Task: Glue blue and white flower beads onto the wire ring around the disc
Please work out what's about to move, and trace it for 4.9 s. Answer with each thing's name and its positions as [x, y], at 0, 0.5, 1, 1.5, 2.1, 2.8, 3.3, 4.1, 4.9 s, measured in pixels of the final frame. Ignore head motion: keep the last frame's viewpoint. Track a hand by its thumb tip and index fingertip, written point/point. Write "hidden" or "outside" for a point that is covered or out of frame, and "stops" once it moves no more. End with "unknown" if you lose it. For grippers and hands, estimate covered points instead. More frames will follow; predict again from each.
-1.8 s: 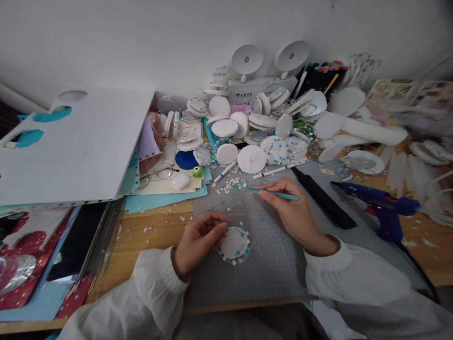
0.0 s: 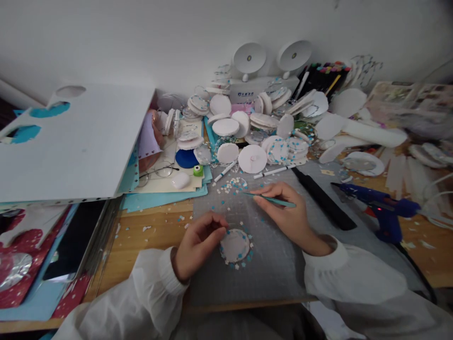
teal tweezers: [273, 199] [263, 224] [268, 214] [265, 215] [263, 222] [263, 220] [265, 221] [277, 209] [214, 244]
white flower bead: hidden [226, 219] [221, 217] [219, 216] [228, 223] [228, 223] [229, 224] [238, 206] [203, 204]
left hand: [228, 227]/[228, 227] [225, 222]/[225, 226] [216, 217]/[222, 220] [213, 215]/[219, 217] [228, 225]/[228, 226] [227, 226]/[227, 229] [228, 226]/[229, 228] [225, 224]/[232, 227] [209, 214]/[215, 227]
right hand: [257, 198]/[267, 201] [252, 227]/[260, 228] [254, 218]/[262, 220] [251, 217]/[258, 219] [252, 227]/[260, 225] [254, 225]/[263, 222] [254, 224]/[264, 223] [262, 213]/[274, 213] [272, 250]/[254, 251]

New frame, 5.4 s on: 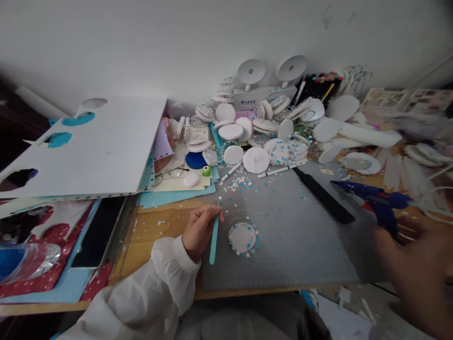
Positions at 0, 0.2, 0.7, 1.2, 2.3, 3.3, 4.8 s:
teal tweezers: [215, 234] [216, 236] [226, 250] stops
blue hot glue gun: [377, 198] [380, 195] [390, 185] [275, 192] [275, 193] [274, 194] [370, 199]
white flower bead: [219, 199] [223, 201] [236, 215] [234, 216] [235, 219] [235, 218] [232, 208]
left hand: [221, 207]/[221, 223] [224, 210]/[223, 228] [238, 223]/[235, 245] [235, 223]/[230, 244] [237, 225]/[230, 245] [238, 224]/[231, 245] [236, 223]/[235, 241]

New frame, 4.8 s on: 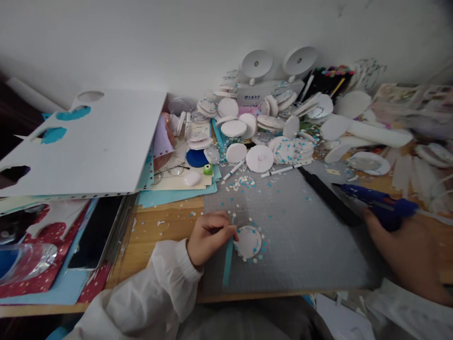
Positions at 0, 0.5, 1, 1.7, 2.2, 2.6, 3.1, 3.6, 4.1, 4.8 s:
teal tweezers: [229, 251] [229, 245] [227, 237] [278, 197] [274, 202] [273, 203] [268, 204] [268, 206] [266, 206] [264, 207]
white flower bead: [235, 210] [224, 205] [236, 209] [253, 215] [251, 222] stops
left hand: [240, 227]/[239, 246] [226, 214]/[235, 228] unknown
right hand: [354, 211]/[385, 221] [328, 227]/[323, 217] [228, 230]/[220, 224] [269, 201]/[269, 201] [266, 206]/[267, 205] [266, 208]/[265, 207] [264, 203]/[265, 204] [260, 211]/[261, 210] stops

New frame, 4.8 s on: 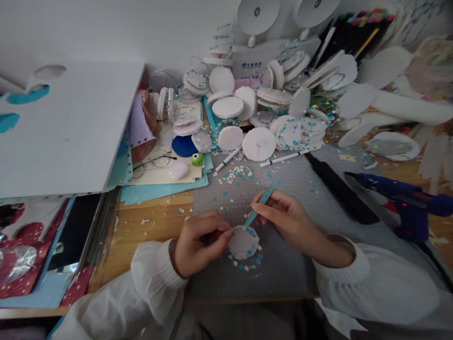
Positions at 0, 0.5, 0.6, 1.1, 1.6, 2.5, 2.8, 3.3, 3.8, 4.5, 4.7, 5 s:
teal tweezers: [260, 206] [270, 192] [297, 174] [307, 184] [301, 203] [305, 199] [302, 203] [295, 202] [302, 196] [294, 210] [296, 209] [312, 207]
blue flower bead: hidden hidden hidden hidden [269, 211] [269, 211] [269, 211] [269, 211] [269, 211] [269, 211] [268, 210] [262, 204]
left hand: [232, 233]/[233, 240] [232, 234]/[233, 241] [232, 233]/[232, 241] [230, 229]/[230, 238] [232, 228]/[230, 237] [223, 218]/[228, 228] [226, 222]/[230, 230] [226, 222]/[230, 231] [227, 222]/[230, 230] [226, 221]/[230, 228] [226, 221]/[230, 229] [230, 226]/[234, 232]
right hand: [253, 207]/[254, 206] [268, 190]/[267, 191] [290, 174]/[289, 174] [288, 182]/[299, 182] [285, 211]/[292, 211] [284, 207]/[291, 208] [284, 208]/[293, 208] [280, 207]/[285, 208] [281, 203]/[287, 202] [280, 215]/[286, 216] [282, 214]/[287, 217] [287, 211]/[295, 213]

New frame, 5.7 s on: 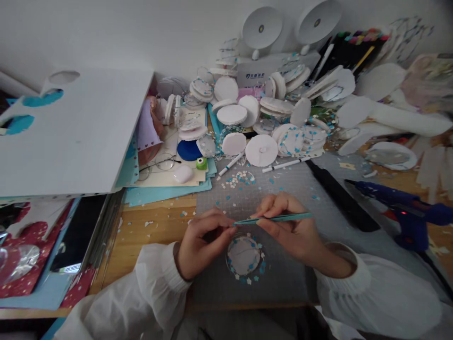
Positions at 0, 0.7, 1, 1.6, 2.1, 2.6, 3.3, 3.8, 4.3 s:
teal tweezers: [274, 219] [276, 227] [275, 239] [274, 221] [273, 221] [270, 217] [286, 200] [345, 228] [229, 262]
blue flower bead: [235, 224] [234, 221] [233, 220] [231, 224] [233, 227] [234, 226] [255, 204] [277, 205] [219, 223]
left hand: [236, 230]/[238, 233] [237, 226]/[236, 235] [236, 226]/[237, 234] [231, 229]/[236, 233] [234, 231]/[238, 234] [235, 230]/[239, 234] [238, 238]/[241, 229] [238, 232]/[237, 226] [227, 233]/[236, 243]
right hand: [261, 221]/[269, 221] [261, 230]/[268, 230] [260, 239]/[264, 240] [264, 224]/[272, 223] [262, 222]/[272, 222] [260, 219]/[268, 218] [275, 202]/[282, 203] [305, 218]/[321, 221] [235, 277]/[213, 282]

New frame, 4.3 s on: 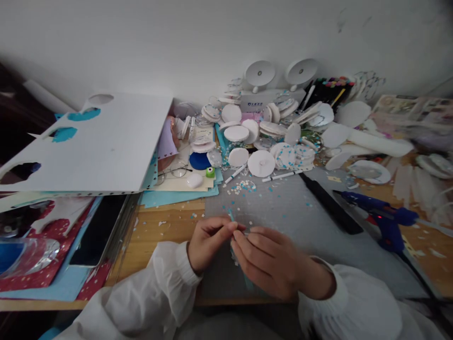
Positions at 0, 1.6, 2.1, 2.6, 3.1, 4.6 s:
teal tweezers: [239, 247] [228, 253] [223, 249] [223, 249] [224, 248] [226, 247]
blue hot glue gun: [381, 212] [381, 212] [381, 212] [414, 201] [283, 197] [280, 202]
blue flower bead: [230, 216] [241, 221] [235, 213] [237, 213] stops
left hand: [237, 224]/[244, 235] [241, 233]/[236, 253] [237, 225]/[232, 245] [238, 225]/[233, 245] stops
right hand: [244, 258]/[227, 262] [268, 225]/[265, 227] unknown

